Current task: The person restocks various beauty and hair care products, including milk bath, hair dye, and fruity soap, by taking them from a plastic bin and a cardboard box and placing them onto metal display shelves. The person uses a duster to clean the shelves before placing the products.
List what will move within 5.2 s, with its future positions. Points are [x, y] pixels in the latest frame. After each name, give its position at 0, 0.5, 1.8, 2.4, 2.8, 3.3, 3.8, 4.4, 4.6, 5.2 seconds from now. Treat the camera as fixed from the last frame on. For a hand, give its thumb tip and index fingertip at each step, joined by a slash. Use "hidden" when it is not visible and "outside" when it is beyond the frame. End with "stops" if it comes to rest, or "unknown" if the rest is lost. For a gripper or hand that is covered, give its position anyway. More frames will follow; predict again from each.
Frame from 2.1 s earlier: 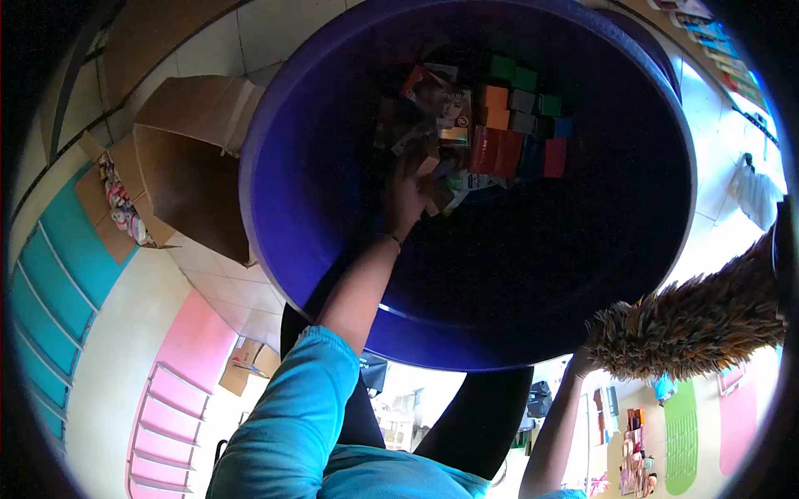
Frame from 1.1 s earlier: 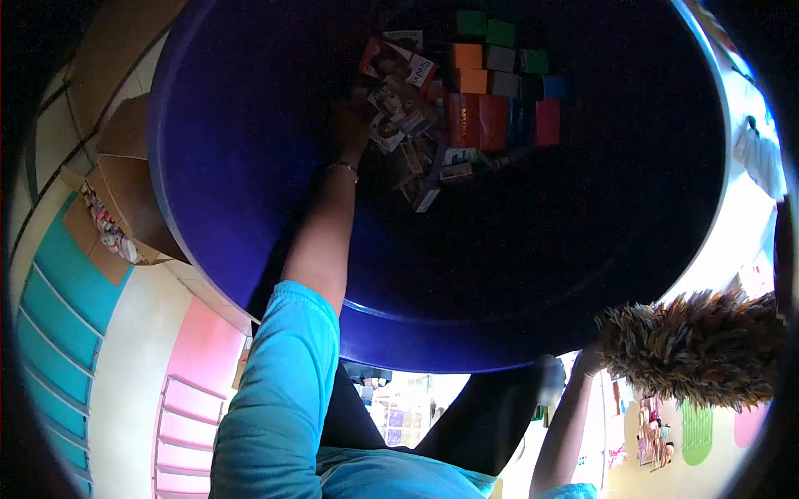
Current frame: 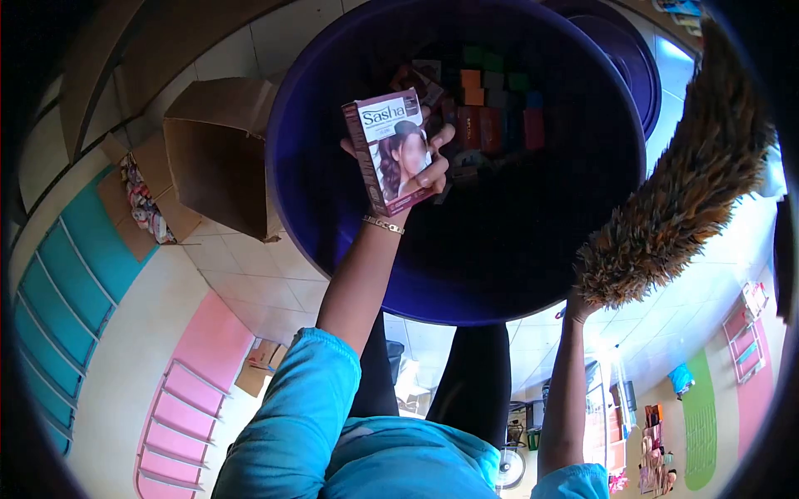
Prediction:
brown feather duster with blue handle: [687, 193] [651, 177] outside outside [132, 496] [96, 418] [63, 373] hidden [34, 331] hidden
maroon Sasha hair dye box: [393, 150] [424, 265] outside outside [142, 477] [121, 446] [64, 383] hidden hidden hidden
left hand: [336, 145]/[429, 111] [375, 228]/[469, 205] outside outside [157, 488]/[144, 477] [126, 454]/[115, 446] [68, 396]/[63, 381] unknown
right hand: [591, 269]/[617, 262] [562, 319]/[600, 311] outside outside outside [173, 468]/[166, 460] [111, 421]/[97, 401] unknown

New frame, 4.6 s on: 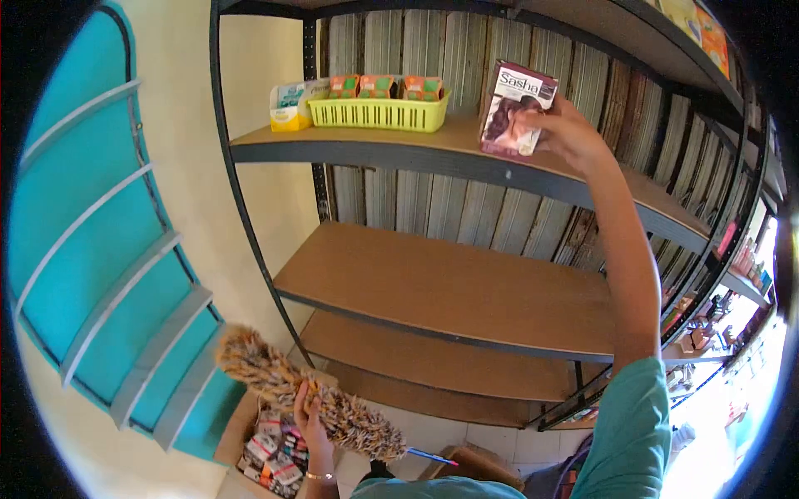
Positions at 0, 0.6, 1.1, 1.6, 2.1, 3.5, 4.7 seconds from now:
brown feather duster with blue handle: [312, 397] [302, 351] [303, 355] [313, 358] [405, 363] outside [634, 485]
maroon Sasha hair dye box: [517, 111] [486, 109] [481, 109] [481, 109] [504, 133] hidden hidden
left hand: [317, 400]/[306, 384] [309, 353]/[308, 341] [307, 368]/[307, 354] [326, 374]/[322, 362] [414, 389]/[419, 380] outside outside/[536, 498]
right hand: [521, 117]/[522, 95] [485, 121]/[485, 110] [480, 124]/[481, 114] [481, 122]/[488, 110] [533, 290]/[538, 274] outside outside

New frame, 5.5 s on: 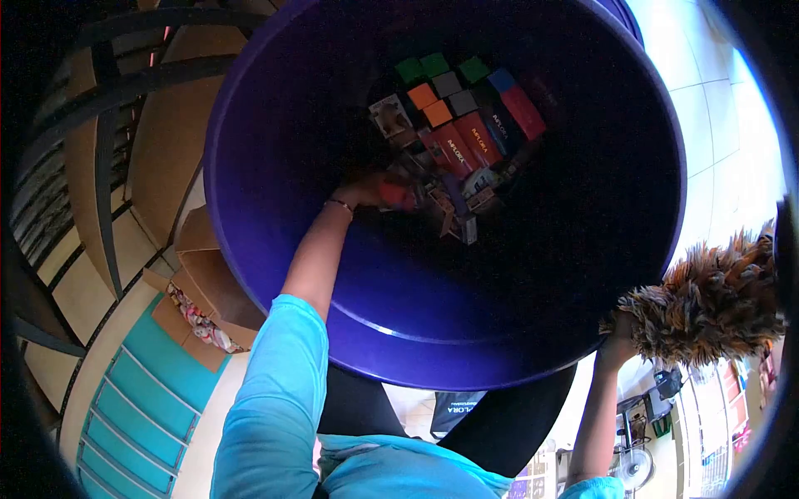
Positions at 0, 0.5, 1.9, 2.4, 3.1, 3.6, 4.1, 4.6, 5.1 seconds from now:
brown feather duster with blue handle: [712, 306] [710, 302] [723, 286] [708, 272] [474, 368] hidden hidden outside outside
maroon and white Sasha hair dye boxes: hidden hidden hidden [533, 208] outside hidden hidden outside outside
small red product box: [397, 195] [428, 219] hidden hidden hidden hidden hidden hidden hidden
left hand: [389, 208]/[401, 180] [426, 236]/[427, 196] [500, 204]/[499, 187] [523, 226]/[519, 203] outside unknown
right hand: [619, 309]/[627, 303] [621, 312]/[624, 305] [620, 306]/[631, 296] [613, 303]/[623, 296] outside unknown

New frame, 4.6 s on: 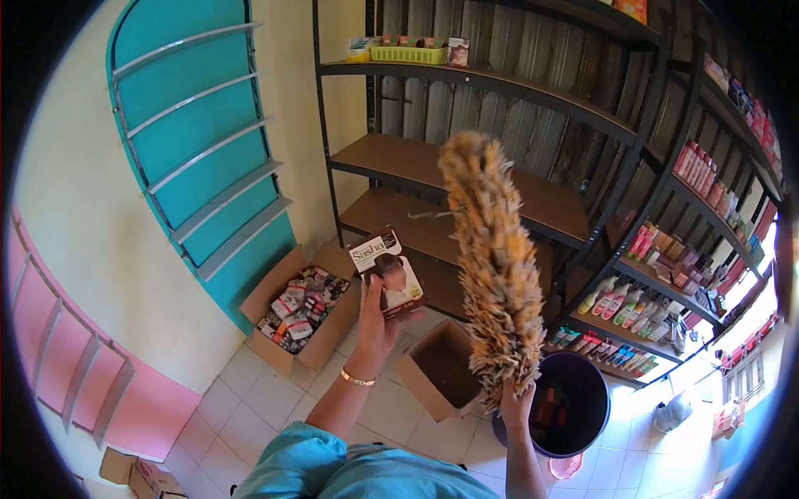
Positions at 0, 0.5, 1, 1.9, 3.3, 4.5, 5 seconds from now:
brown feather duster with blue handle: [496, 268] [418, 245] [408, 211] [386, 185] [426, 173] stops
maroon and white Sasha hair dye boxes: [388, 274] [344, 235] [364, 191] [357, 146] [456, 50] stops
left hand: [375, 279]/[395, 268] [334, 239]/[344, 232] [349, 191]/[364, 187] [347, 146]/[360, 146] [453, 39]/[451, 23] [458, 44]/[463, 36] [456, 44]/[462, 33]
right hand: [503, 384]/[503, 377] [442, 341]/[446, 331] [431, 265]/[431, 265] [402, 205]/[412, 202] [457, 55]/[470, 51] [460, 62]/[477, 49] [457, 59]/[467, 51]

